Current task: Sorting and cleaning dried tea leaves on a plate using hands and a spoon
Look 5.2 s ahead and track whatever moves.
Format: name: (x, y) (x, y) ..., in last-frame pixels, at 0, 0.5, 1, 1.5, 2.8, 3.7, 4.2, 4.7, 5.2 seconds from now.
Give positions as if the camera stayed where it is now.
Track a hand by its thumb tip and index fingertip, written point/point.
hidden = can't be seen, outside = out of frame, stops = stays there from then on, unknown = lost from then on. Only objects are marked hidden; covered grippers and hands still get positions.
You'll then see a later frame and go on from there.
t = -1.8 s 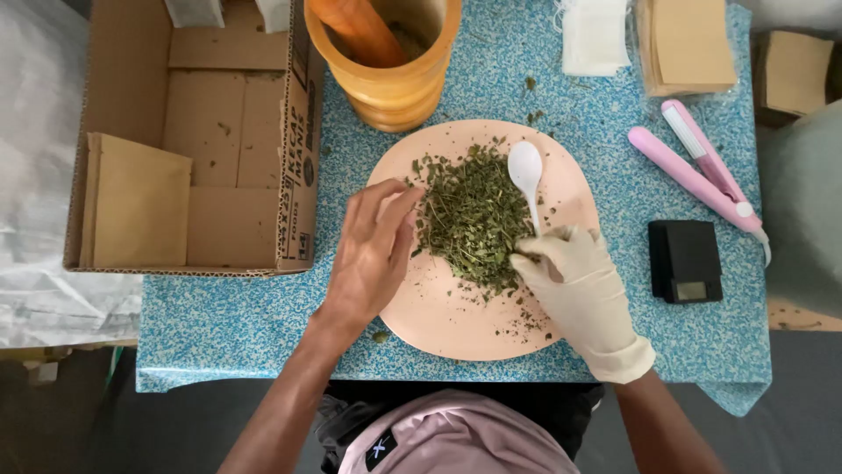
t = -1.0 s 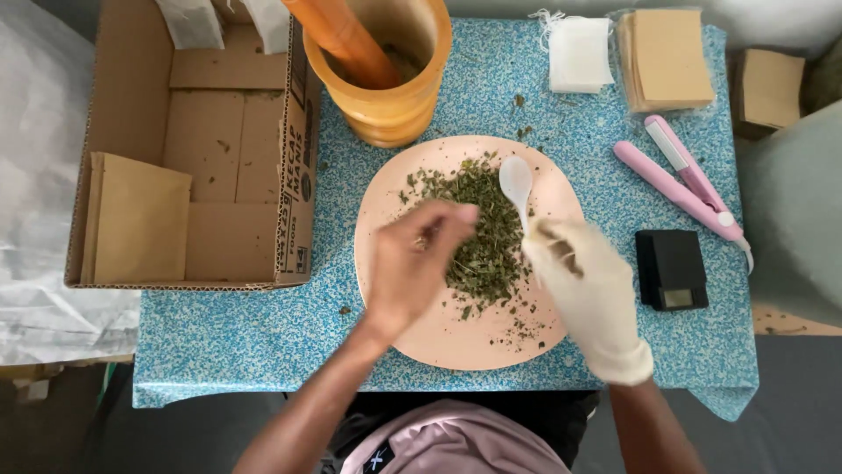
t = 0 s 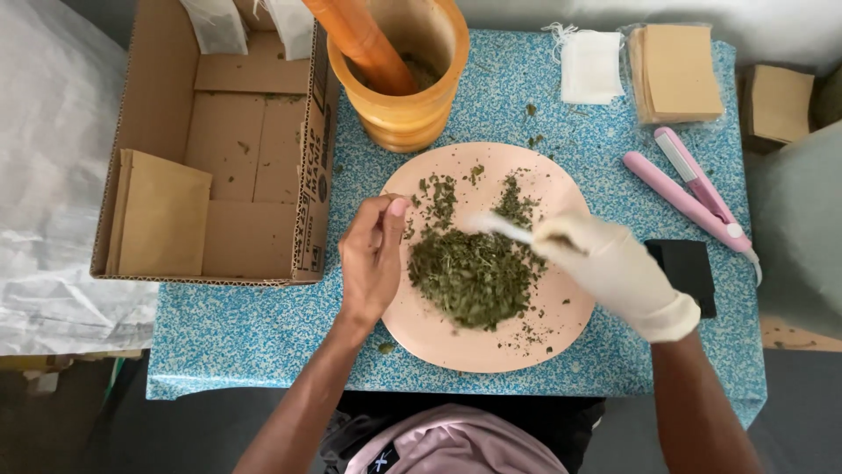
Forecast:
white plastic spoon: (492, 224) (466, 190) (528, 240) (506, 208) (508, 265) stops
pile of dried tea leaves: (474, 274) (476, 277) (473, 285) (471, 300) stops
left hand: (397, 208)/(408, 209) (395, 209)/(412, 207) (400, 217)/(407, 211) (388, 212)/(405, 211) (429, 245)/(425, 247) (444, 268)/(458, 271) (462, 259)/(475, 248) (426, 259)/(441, 263) (435, 267)/(444, 273)
right hand: (543, 247)/(531, 244) (497, 209)/(487, 209) (564, 263)/(556, 271) (542, 234)/(537, 227) (461, 298)/(457, 271) (467, 273)/(456, 253) (484, 268)/(477, 259) (539, 191)/(571, 159) (467, 292)/(467, 282)

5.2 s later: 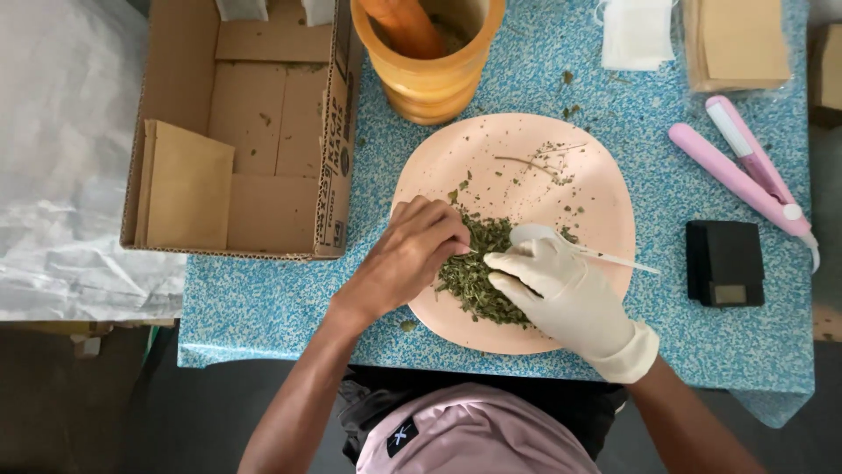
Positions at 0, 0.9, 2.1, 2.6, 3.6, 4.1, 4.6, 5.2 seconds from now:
bunch of thin tea stems: (535, 165) (535, 165) (535, 165) (535, 165) (535, 165) (553, 165) (556, 151) (544, 155)
left hand: (460, 243)/(469, 250) (455, 231)/(465, 234) (459, 237)/(470, 238) (456, 228)/(461, 235) (475, 229)/(488, 211) (521, 157)/(537, 154) (522, 150)/(525, 144) (468, 203)/(469, 204)
right hand: (493, 270)/(492, 260) (574, 189)/(576, 168) (555, 223)/(556, 257) (517, 250)/(503, 240) (546, 200)/(562, 180) (586, 132)/(589, 123) (560, 172)/(572, 159) (529, 219)/(520, 208)

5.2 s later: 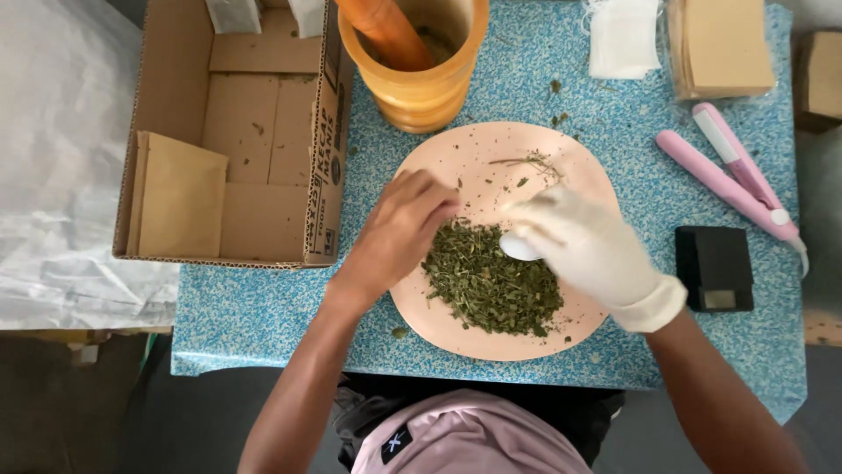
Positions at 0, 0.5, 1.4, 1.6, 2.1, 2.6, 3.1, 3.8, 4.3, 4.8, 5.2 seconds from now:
left hand: (456, 210)/(458, 211) (431, 231)/(443, 235) (439, 224)/(447, 225) (443, 225)/(447, 225) (461, 213)/(475, 208) (432, 219)/(442, 222) (437, 229)/(456, 233) (435, 240)/(440, 242) (428, 236)/(449, 237) (455, 236)/(468, 234) (440, 227)/(444, 224)
right hand: (518, 226)/(509, 215) (489, 241)/(494, 245) (521, 238)/(505, 237) (542, 205)/(538, 201) (545, 195)/(539, 188) (521, 227)/(529, 216) (494, 251)/(494, 243) (535, 186)/(547, 180) (492, 243)/(489, 229) (494, 237)/(489, 227) (564, 165)/(565, 152)

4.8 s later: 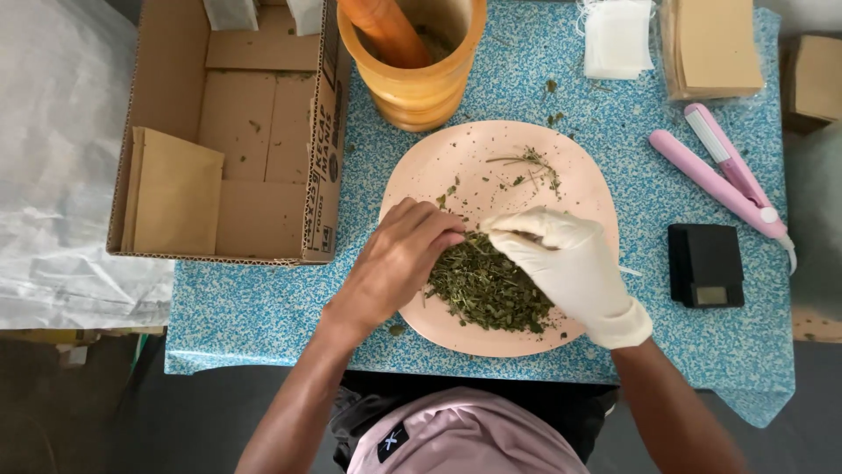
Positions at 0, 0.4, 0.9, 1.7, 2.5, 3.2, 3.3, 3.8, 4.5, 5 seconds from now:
white plastic spoon: (628, 271) (628, 271) (628, 271) (536, 249) (551, 194) (540, 212) (545, 213) stops
left hand: (454, 234)/(468, 232) (440, 225)/(443, 223) (462, 263)/(471, 257) (479, 223)/(488, 225) (471, 226)/(482, 219) (457, 202)/(471, 195) (459, 207)/(474, 198) (477, 220)/(476, 185) (433, 251)/(413, 278) (405, 274)/(413, 286)
right hand: (493, 235)/(488, 225) (562, 164)/(563, 151) (532, 215)/(524, 206) (535, 261)/(532, 223) (578, 196)/(556, 177) (561, 221)/(567, 209) (553, 230)/(563, 207) (491, 233)/(467, 200) (560, 169)/(570, 133) (565, 174)/(562, 153)

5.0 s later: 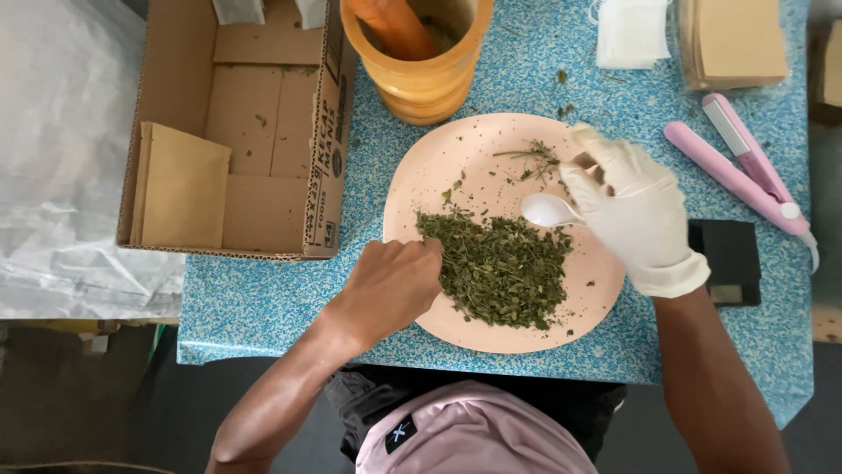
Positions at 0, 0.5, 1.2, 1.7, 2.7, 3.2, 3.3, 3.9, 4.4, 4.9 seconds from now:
left hand: (410, 267)/(418, 280) (414, 267)/(417, 271) (453, 257)/(449, 264) (414, 244)/(435, 230) (433, 237)/(448, 237) (410, 230)/(430, 239) (409, 227)/(428, 239) (450, 222)/(460, 217) (441, 236)/(461, 242) (443, 241)/(461, 248)
right hand: (573, 166)/(571, 144) (463, 290)/(451, 274) (495, 242)/(487, 235) (546, 212)/(537, 201) (518, 268)/(501, 249) (511, 279)/(496, 267) (511, 277)/(498, 265) (512, 233)/(505, 230) (522, 227)/(513, 214) (500, 276)/(492, 255)

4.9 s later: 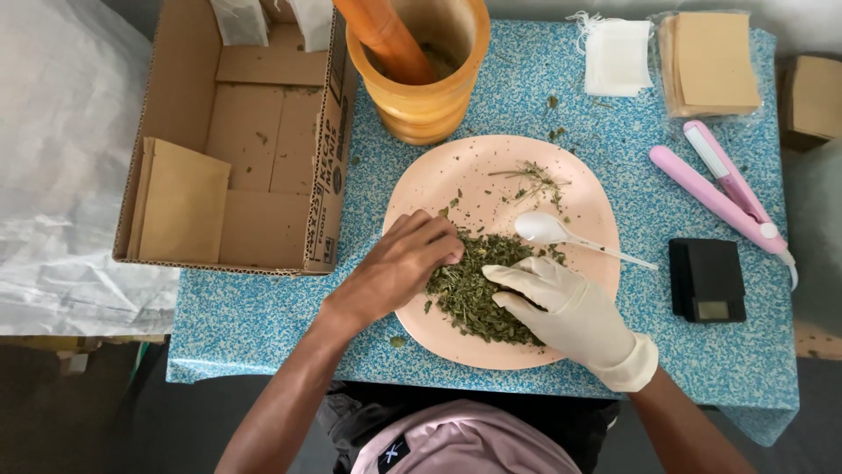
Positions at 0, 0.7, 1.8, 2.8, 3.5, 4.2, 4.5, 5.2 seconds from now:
left hand: (441, 258)/(458, 265) (416, 250)/(447, 253) (448, 253)/(455, 255) (433, 262)/(447, 266) (436, 272)/(451, 274) (437, 246)/(450, 246) (439, 243)/(446, 248) (449, 256)/(466, 256)
right hand: (497, 293)/(489, 272) (490, 295)/(481, 278) (565, 195)/(581, 156) (500, 279)/(488, 246) (560, 211)/(556, 190) (511, 298)/(496, 282) (519, 288)/(503, 272) (485, 259)/(474, 239)

